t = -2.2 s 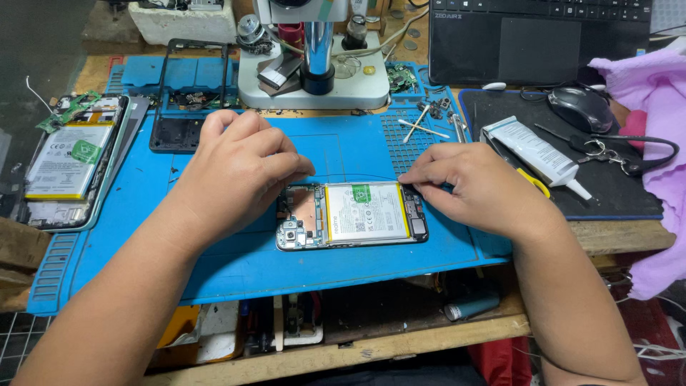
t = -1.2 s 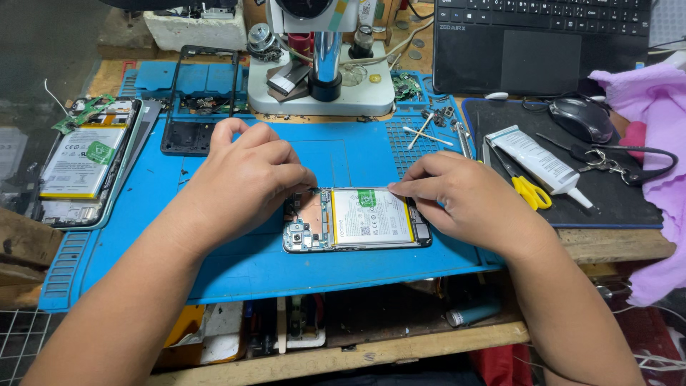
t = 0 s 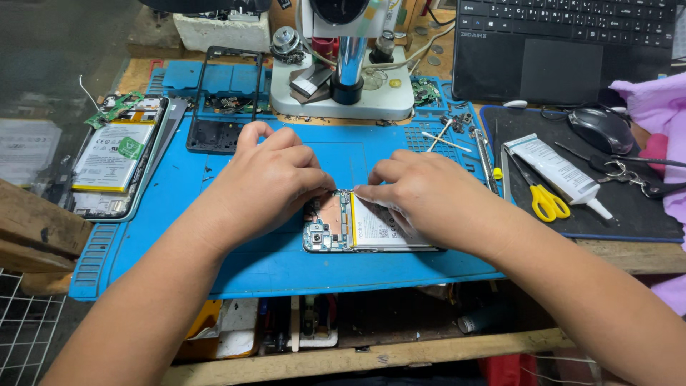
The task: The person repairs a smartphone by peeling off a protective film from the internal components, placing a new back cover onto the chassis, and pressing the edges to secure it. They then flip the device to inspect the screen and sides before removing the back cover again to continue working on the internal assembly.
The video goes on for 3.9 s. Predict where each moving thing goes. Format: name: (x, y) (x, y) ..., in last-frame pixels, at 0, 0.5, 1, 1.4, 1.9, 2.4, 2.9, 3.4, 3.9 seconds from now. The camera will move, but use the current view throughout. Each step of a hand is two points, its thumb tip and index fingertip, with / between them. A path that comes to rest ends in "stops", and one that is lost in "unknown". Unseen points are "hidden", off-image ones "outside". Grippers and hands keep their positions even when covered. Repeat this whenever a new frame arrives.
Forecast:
thin black antenna cable: (345, 190) (334, 189) (336, 190) (333, 191) (330, 191) (328, 183) (316, 187) stops
left hand: (311, 196)/(325, 189) (312, 192)/(322, 182) (311, 203)/(318, 194) (313, 202)/(318, 193) (308, 194)/(318, 191) (306, 196)/(314, 187) (294, 191)/(301, 185) (291, 203)/(304, 192) (290, 206)/(306, 193)
right hand: (389, 212)/(360, 193) (356, 209)/(347, 200) (363, 205)/(345, 197) (354, 209)/(338, 198) (362, 208)/(338, 191) (350, 202)/(333, 187) (343, 206)/(321, 194) (342, 205)/(320, 191) (341, 204)/(317, 190)

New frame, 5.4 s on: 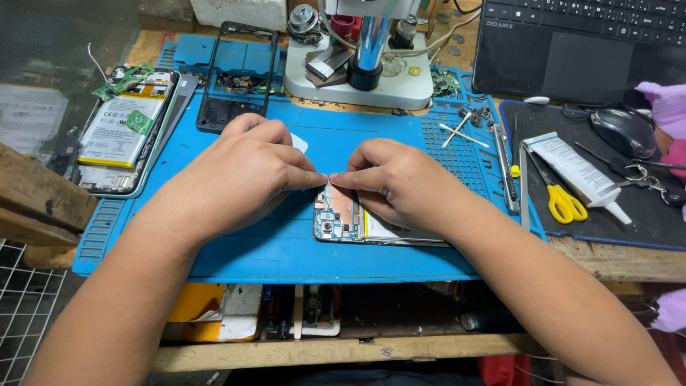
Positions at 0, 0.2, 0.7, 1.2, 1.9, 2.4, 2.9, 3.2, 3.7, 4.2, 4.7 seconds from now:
left hand: (286, 191)/(323, 181) (285, 189)/(322, 182) (282, 194)/(318, 184) (289, 187)/(322, 182) (288, 194)/(318, 184) (293, 189)/(322, 182) (301, 186)/(324, 178) (287, 182)/(319, 174) stops
right hand: (351, 200)/(329, 184) (350, 199)/(328, 183) (349, 202)/(327, 185) (347, 201)/(328, 185) (350, 201)/(330, 185) (355, 201)/(330, 184) (351, 191)/(332, 178) (362, 173)/(351, 158) (348, 188)/(332, 174) (348, 193)/(332, 179) (351, 197)/(327, 181)

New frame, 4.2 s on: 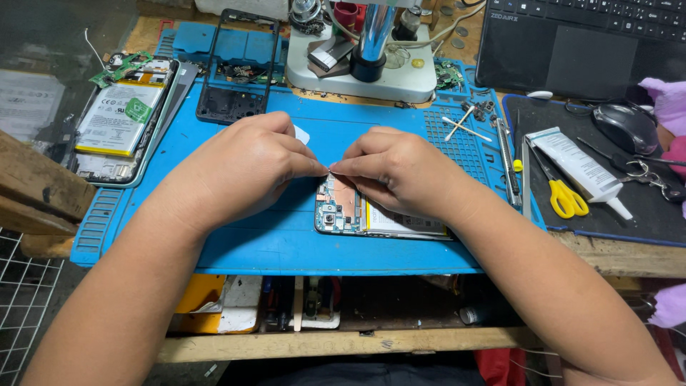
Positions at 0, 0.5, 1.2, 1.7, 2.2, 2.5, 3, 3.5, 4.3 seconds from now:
left hand: (288, 181)/(325, 171) (286, 181)/(325, 173) (289, 181)/(324, 174) (293, 179)/(330, 175) (297, 183)/(329, 174) (297, 184)/(330, 177) (315, 211)/(324, 185) (315, 209)/(320, 184) (133, 146)/(121, 137)
right hand: (350, 188)/(334, 173) (353, 191)/(330, 175) (359, 192)/(331, 178) (359, 190)/(330, 176) (366, 158)/(348, 138) (374, 162)/(353, 145) (356, 221)/(344, 178) (359, 257)/(342, 212) (353, 259)/(342, 209)

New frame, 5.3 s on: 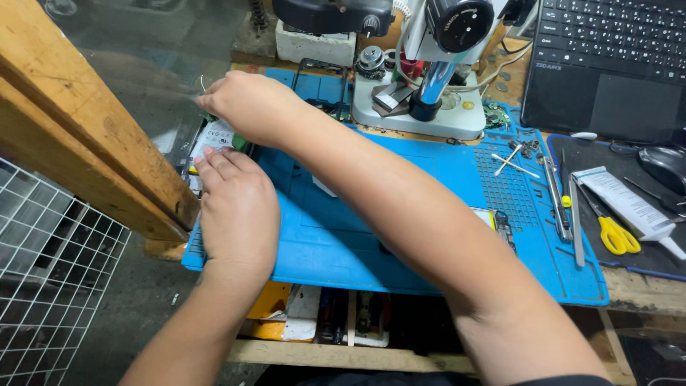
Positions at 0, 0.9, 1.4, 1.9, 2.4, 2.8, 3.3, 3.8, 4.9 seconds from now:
loose white battery with yellow edges: (213, 144) hidden hidden (231, 117) (279, 110) (375, 134) (423, 133) (462, 130) (459, 137)
green circuit board: hidden hidden hidden hidden (550, 93) (477, 120) (458, 144) hidden hidden
phone display chassis with orange flex cables: (204, 161) (188, 178) (192, 172) (239, 144) (239, 144) (239, 144) (239, 144) (239, 144) (223, 138)
small black speaker module: hidden hidden hidden (426, 122) (506, 115) (450, 144) hidden hidden hidden
left hand: (238, 176)/(218, 151) (249, 183)/(235, 177) (252, 181)/(233, 164) (219, 146)/(214, 144) (253, 133)/(247, 141) (335, 153)/(350, 133) (388, 146)/(407, 134) (393, 158)/(425, 127) (245, 178)/(227, 179)
right hand: (223, 114)/(205, 105) (203, 167)/(182, 164) (191, 140)/(187, 134) (441, 120)/(429, 102) (530, 108)/(527, 81) (468, 138)/(465, 121) (476, 114)/(470, 95) (478, 132)/(471, 109) (475, 145)/(482, 90)

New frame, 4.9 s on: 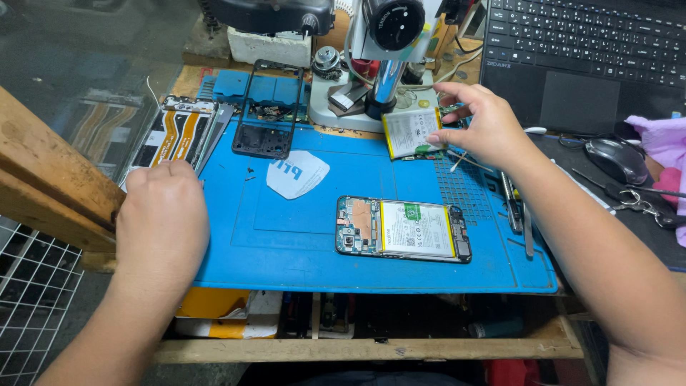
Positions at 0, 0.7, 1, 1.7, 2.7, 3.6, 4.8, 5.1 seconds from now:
mint green phone frame: hidden hidden hidden (182, 139) (195, 139) (187, 151) (367, 188) (364, 186)
gray phone back cover: (219, 125) (219, 125) (219, 125) hidden hidden hidden (373, 169) (373, 180)
left hand: (200, 184)/(182, 186) (176, 181)/(173, 145) (180, 204)/(176, 174) (174, 182)/(163, 159) (168, 189)/(179, 154) (171, 189)/(154, 149) (341, 211)/(349, 175) (347, 203)/(357, 162)
right hand: (431, 140)/(435, 86) (409, 126)/(411, 115) (293, 170)/(275, 156) (197, 150)/(184, 123) (200, 130)/(194, 121) (184, 147)/(165, 131) (404, 205)/(404, 203) (419, 194)/(393, 168)

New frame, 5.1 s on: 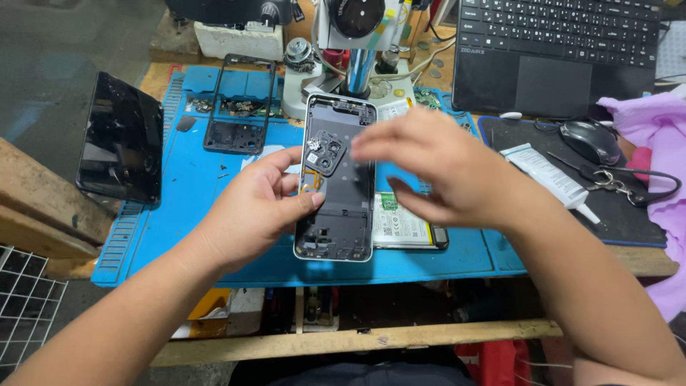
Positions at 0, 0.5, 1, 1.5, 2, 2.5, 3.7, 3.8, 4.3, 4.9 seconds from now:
mint green phone frame: (337, 178) (340, 172) (286, 162) (298, 159) (263, 171) (256, 142) (220, 132) (239, 139) (400, 144) (461, 128)
gray phone back cover: (345, 172) (348, 178) (303, 147) (311, 148) (279, 189) (275, 198) (284, 152) stops
small black camera cover: (325, 152) (341, 139) (412, 141) (402, 152) hidden hidden hidden (405, 152) (405, 152) hidden
left hand: (319, 197)/(328, 154) (327, 181)/(346, 144) (262, 149)/(284, 132) (274, 144)/(293, 120) (237, 148)/(249, 131) (234, 134)/(250, 122) (228, 138)/(256, 148) (242, 141)/(270, 147) (379, 159)/(408, 174) (286, 128)/(280, 127)
right hand: (389, 184)/(360, 159) (340, 163)/(335, 126) (408, 154)/(406, 132) (399, 146)/(399, 113) (369, 158)/(353, 142) (347, 185)/(313, 180) (363, 141)/(327, 131) (400, 127)/(376, 115) (462, 147)/(423, 170) (485, 191)/(478, 132)

